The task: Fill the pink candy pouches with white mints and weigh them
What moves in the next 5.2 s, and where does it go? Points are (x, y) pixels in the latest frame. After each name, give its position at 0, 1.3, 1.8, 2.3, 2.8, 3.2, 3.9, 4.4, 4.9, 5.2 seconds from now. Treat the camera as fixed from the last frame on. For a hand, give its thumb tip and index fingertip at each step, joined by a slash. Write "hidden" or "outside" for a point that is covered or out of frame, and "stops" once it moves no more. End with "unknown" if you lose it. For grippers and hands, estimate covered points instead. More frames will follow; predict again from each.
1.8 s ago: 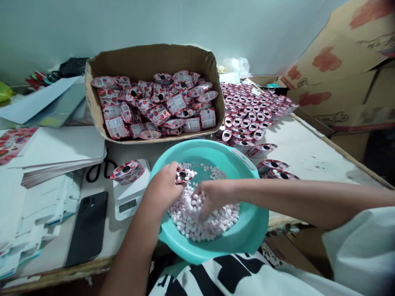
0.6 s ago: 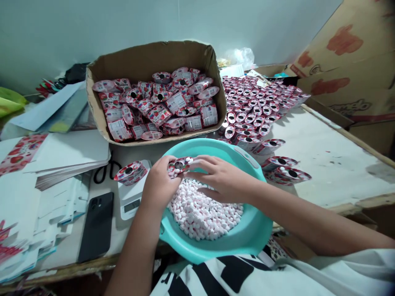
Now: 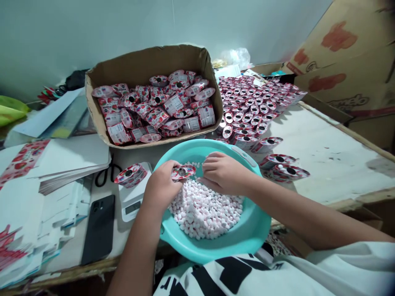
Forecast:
pink candy pouch: (183, 172) (175, 169) (68, 214) (59, 248) (89, 223) (103, 205) (103, 201) (105, 206) (106, 201) (105, 205)
pink candy pouch: (131, 176) (131, 176) (131, 176) (129, 178) (177, 155) (210, 166) (210, 166) (208, 182) (210, 175) (209, 174)
left hand: (180, 179)/(182, 170) (187, 174)/(176, 164) (83, 209)/(58, 207) (71, 244)/(53, 242) (98, 219)/(82, 216) (113, 202)/(97, 196) (115, 198)/(97, 192) (117, 200)/(98, 193) (118, 197)/(99, 189) (117, 201)/(99, 193)
right hand: (199, 179)/(205, 182) (204, 180)/(201, 175) (185, 175)/(179, 168) (134, 183)/(126, 172) (170, 164)/(158, 150) (209, 174)/(204, 166) (209, 171)/(203, 162) (208, 183)/(202, 174) (212, 177)/(213, 173) (210, 176)/(210, 169)

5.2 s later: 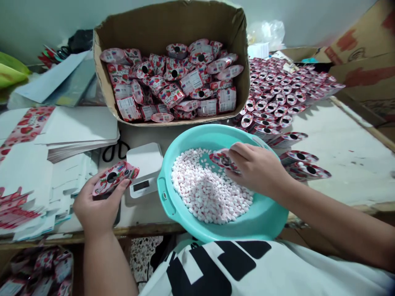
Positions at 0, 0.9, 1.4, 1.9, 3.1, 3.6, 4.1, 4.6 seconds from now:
pink candy pouch: (115, 178) (132, 153) (132, 152) (132, 152) (169, 143) (171, 146) (134, 146) (136, 154)
left hand: (127, 175)/(108, 166) (144, 158)/(114, 138) (83, 167)/(67, 161) (84, 164)/(77, 160) (163, 150)/(167, 134) (163, 153)/(167, 140) (141, 153)/(128, 141) (142, 159)/(126, 147)

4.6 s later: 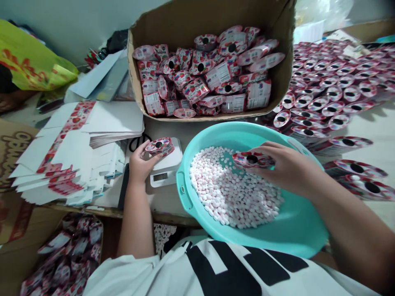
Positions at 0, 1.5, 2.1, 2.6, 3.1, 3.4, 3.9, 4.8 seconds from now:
left hand: (163, 154)/(150, 141) (150, 148)/(149, 142) (197, 178)/(202, 178) (193, 182)/(195, 189) unknown
right hand: (247, 165)/(246, 155) (246, 167)/(248, 157) (248, 167)/(247, 156) (246, 170)/(245, 158) (250, 172)/(247, 159) stops

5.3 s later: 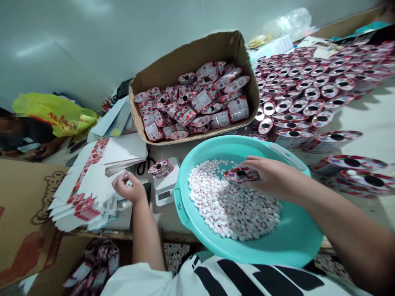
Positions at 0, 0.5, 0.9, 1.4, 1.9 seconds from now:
left hand: (128, 170)/(126, 170) (128, 174)/(126, 174) (131, 172)/(130, 172) (161, 170)/(155, 165) unknown
right hand: (241, 181)/(236, 172) (235, 178)/(237, 172) (237, 179)/(235, 170) (239, 182)/(241, 171) (244, 186)/(243, 175)

